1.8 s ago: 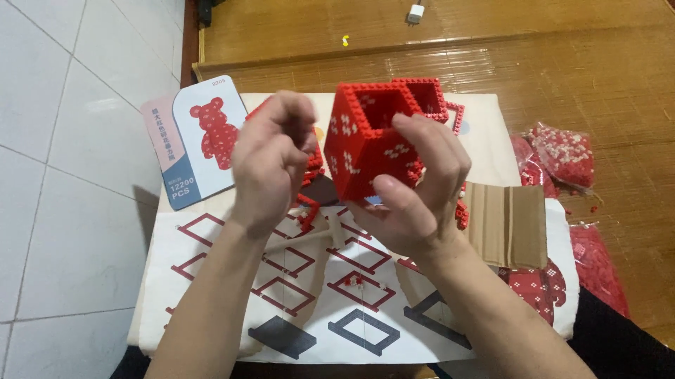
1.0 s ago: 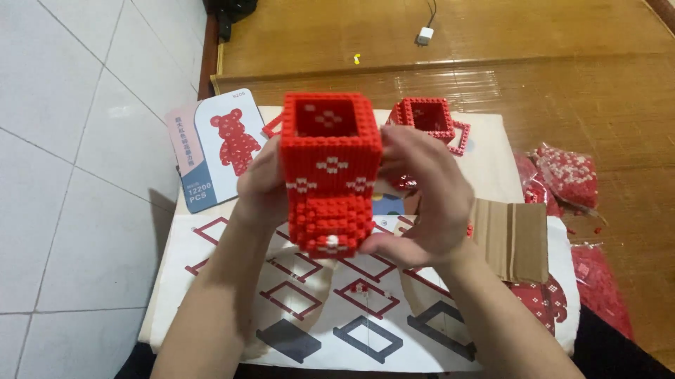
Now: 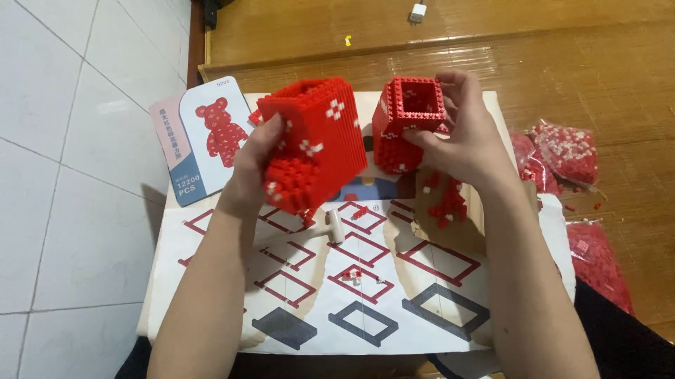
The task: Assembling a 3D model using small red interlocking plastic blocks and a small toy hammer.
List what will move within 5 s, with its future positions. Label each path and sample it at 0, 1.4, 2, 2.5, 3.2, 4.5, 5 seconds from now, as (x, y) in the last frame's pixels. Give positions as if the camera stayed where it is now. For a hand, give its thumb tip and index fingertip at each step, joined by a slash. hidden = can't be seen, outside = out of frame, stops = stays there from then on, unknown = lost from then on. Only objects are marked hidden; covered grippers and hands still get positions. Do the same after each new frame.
red block bear leg with white flowers: (311, 142) (372, 155) (404, 165) (484, 206) (518, 220) (474, 207) (544, 211)
red block bear leg with white flowers and stripe: (407, 124) (400, 102) (345, 141) (373, 199) (400, 212) (379, 196) (414, 188)
left hand: (277, 123)/(314, 99) (337, 136)/(349, 99) (395, 201)/(359, 110) (307, 145)/(310, 101) (393, 267)/(382, 153) (433, 255)/(419, 150) (401, 237)/(374, 121)
right hand: (412, 140)/(437, 77) (410, 133)/(403, 72) (435, 176)/(381, 86) (452, 182)/(378, 104) (442, 178)/(407, 139) (432, 185)/(405, 157) (431, 190)/(406, 164)

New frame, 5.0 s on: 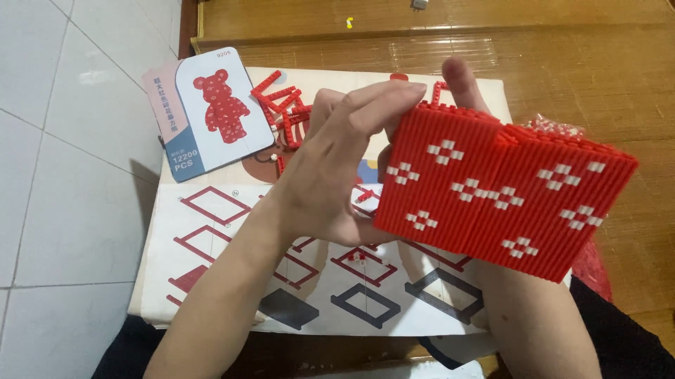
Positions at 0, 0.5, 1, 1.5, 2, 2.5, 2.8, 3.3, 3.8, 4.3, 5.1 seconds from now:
red block bear leg with white flowers: (559, 205) (508, 216) (488, 213) (514, 261) (495, 243) (496, 230) (478, 229) (522, 152) (453, 104) (455, 100) (473, 103)
red block bear leg with white flowers and stripe: (441, 177) (412, 195) (399, 190) (395, 184) (381, 177) (402, 174) (403, 163) (371, 120) (385, 133) (402, 142) (401, 110)
left hand: (423, 227)/(413, 102) (436, 225)/(441, 130) (428, 206)/(431, 129) (438, 223)/(426, 204) (424, 222)/(410, 187) (450, 219)/(422, 145) (449, 215)/(414, 132) (408, 199)/(375, 124) (373, 219)/(333, 122) (389, 227)/(361, 106) (356, 111)/(355, 37)
right hand: (443, 180)/(419, 151) (440, 188)/(418, 164) (441, 188)/(421, 169) (439, 186)/(420, 170) (465, 188)/(437, 172) (531, 208)/(472, 186) (542, 217)/(486, 203) (587, 127)/(580, 111) (430, 108)/(455, 103) (436, 119)/(453, 84) (409, 191)/(453, 39)

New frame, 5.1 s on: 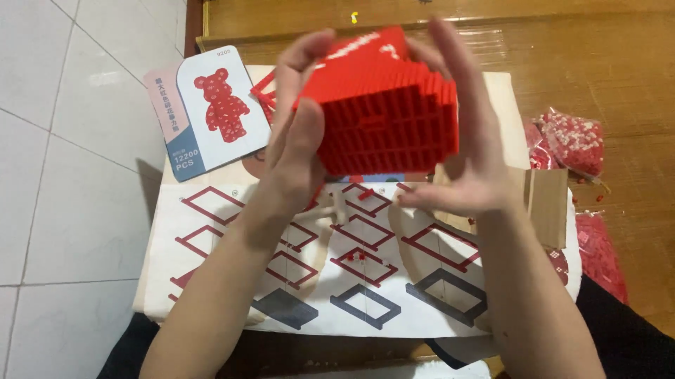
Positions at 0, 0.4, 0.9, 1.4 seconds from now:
red block bear leg with white flowers and stripe: (378, 105) (383, 97) (371, 131) (353, 169)
left hand: (325, 108)/(333, 33) (357, 105)/(354, 97) (335, 186)/(340, 180) (345, 250)/(347, 241)
right hand: (392, 187)/(425, 32) (374, 149)/(404, 50) (350, 178)/(367, 96) (380, 188)/(334, 146)

